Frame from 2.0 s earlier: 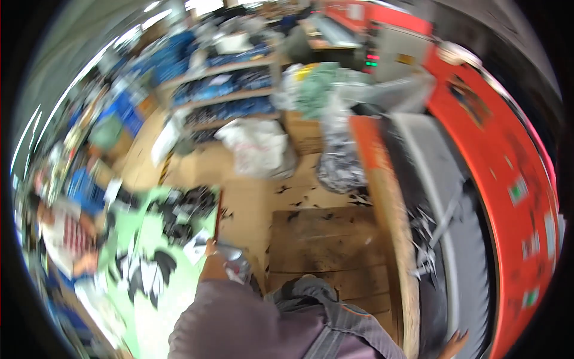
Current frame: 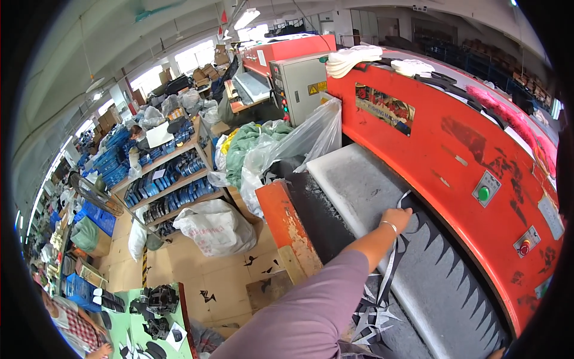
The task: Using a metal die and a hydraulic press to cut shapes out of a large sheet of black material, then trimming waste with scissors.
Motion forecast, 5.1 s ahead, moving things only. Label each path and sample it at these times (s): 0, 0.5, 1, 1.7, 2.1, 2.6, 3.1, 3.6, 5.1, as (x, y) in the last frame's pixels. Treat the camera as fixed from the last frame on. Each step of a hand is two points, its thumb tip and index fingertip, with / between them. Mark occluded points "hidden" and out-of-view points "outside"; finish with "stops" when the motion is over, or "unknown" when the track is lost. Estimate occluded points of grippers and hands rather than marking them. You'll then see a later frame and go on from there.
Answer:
large black material sheet: (466, 265) (444, 274) (440, 289) (444, 300) stops
bunch of black and white offcuts: (372, 314) (372, 314) (372, 314) (369, 301) (361, 300) (356, 301) stops
left hand: (404, 217)/(403, 215) (369, 238)/(375, 231) (330, 244)/(330, 235) (351, 283)/(357, 281) (352, 288)/(351, 282) (357, 350)/(368, 338) (358, 358)/(366, 341) (359, 355)/(361, 345) (268, 286)/(267, 290)

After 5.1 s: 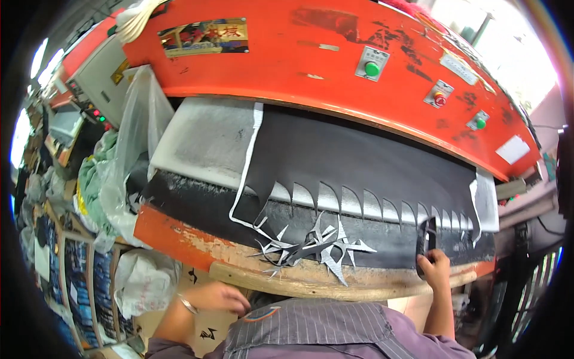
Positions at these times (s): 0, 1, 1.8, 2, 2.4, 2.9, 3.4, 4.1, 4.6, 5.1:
curved metal cutting die: (426, 244) (419, 195) (399, 175) (401, 175) (401, 185) (401, 185) (401, 185) (424, 175) (421, 178) (433, 185)
left hand: (240, 306)/(243, 308) (318, 158)/(315, 139) (382, 192)/(383, 168) (385, 190)/(385, 165) (356, 141)/(353, 143) (360, 263)/(350, 264) (353, 283)/(349, 281) (396, 199)/(394, 189) (404, 202)/(404, 192) (363, 129)/(358, 134)
right hand: (419, 260)/(427, 260) (410, 212)/(415, 215) (399, 207)/(410, 186) (401, 205)/(412, 185) (473, 179)/(488, 172) (400, 263)/(413, 237) (360, 288)/(365, 277) (414, 199)/(423, 200) (411, 206)/(420, 204) (463, 178)/(471, 171)

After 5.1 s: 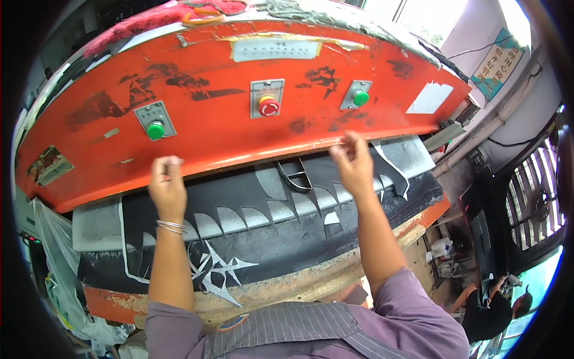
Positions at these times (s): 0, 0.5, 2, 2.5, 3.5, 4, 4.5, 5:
curved metal cutting die: (295, 174) hidden (253, 213) (254, 209) (265, 240) (273, 258) (253, 277) (251, 271)
left hand: (175, 162)/(177, 168) (209, 259)/(203, 266) (244, 235)/(233, 206) (244, 231)/(231, 199) (265, 329)/(261, 325) (274, 336)/(269, 332) (243, 291)/(223, 272) (241, 289)/(224, 267)
right hand: (331, 150)/(343, 136) (308, 225)/(315, 214) (263, 243)/(271, 236) (260, 239)/(265, 225) (278, 331)/(271, 318) (281, 293)/(288, 277) (261, 297)/(271, 287) (260, 293)/(265, 286)

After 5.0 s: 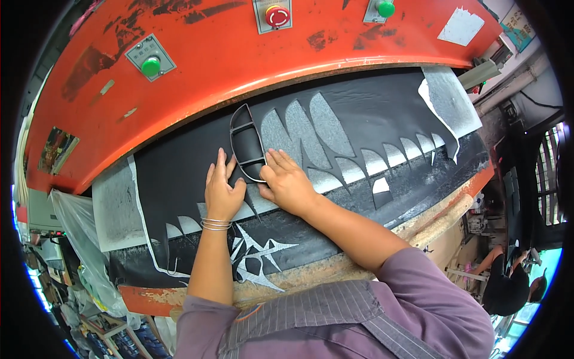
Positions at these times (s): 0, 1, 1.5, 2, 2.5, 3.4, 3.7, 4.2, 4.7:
curved metal cutting die: (248, 144) (251, 173) (254, 190) (265, 200) (235, 258) (246, 224) (256, 234) stops
stack of leaf-shaped cut pieces: hidden hidden hidden hidden (202, 263) (222, 251) (199, 330) (279, 341) (288, 351)
left hand: (239, 180)/(219, 148) (274, 277)/(270, 278) (289, 291)/(285, 290) (295, 322)/(295, 315) (223, 278)/(188, 244) (237, 265)/(222, 243) (221, 317)/(190, 327) (284, 348)/(270, 341) (287, 357)/(277, 351)
right hand: (261, 185)/(267, 174) (313, 273)/(309, 239) (309, 294)/(306, 284) (263, 225)/(279, 185) (251, 297)/(239, 263) (264, 267)/(269, 232) (502, 202)/(506, 161) (308, 343)/(302, 327) (301, 347)/(299, 336)

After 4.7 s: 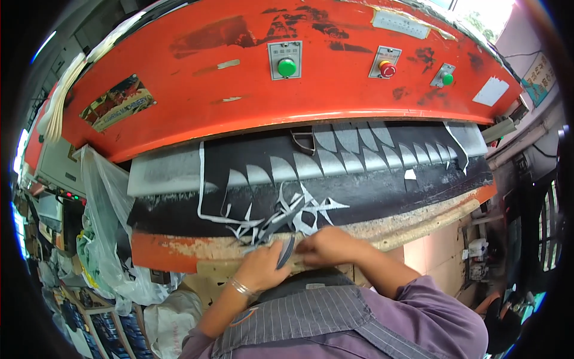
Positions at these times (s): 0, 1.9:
stack of leaf-shaped cut pieces: (286, 251) (319, 235)
left hand: (281, 262)/(273, 249) (317, 250)/(302, 232)
right hand: (304, 247)/(305, 235) (493, 137)/(505, 127)

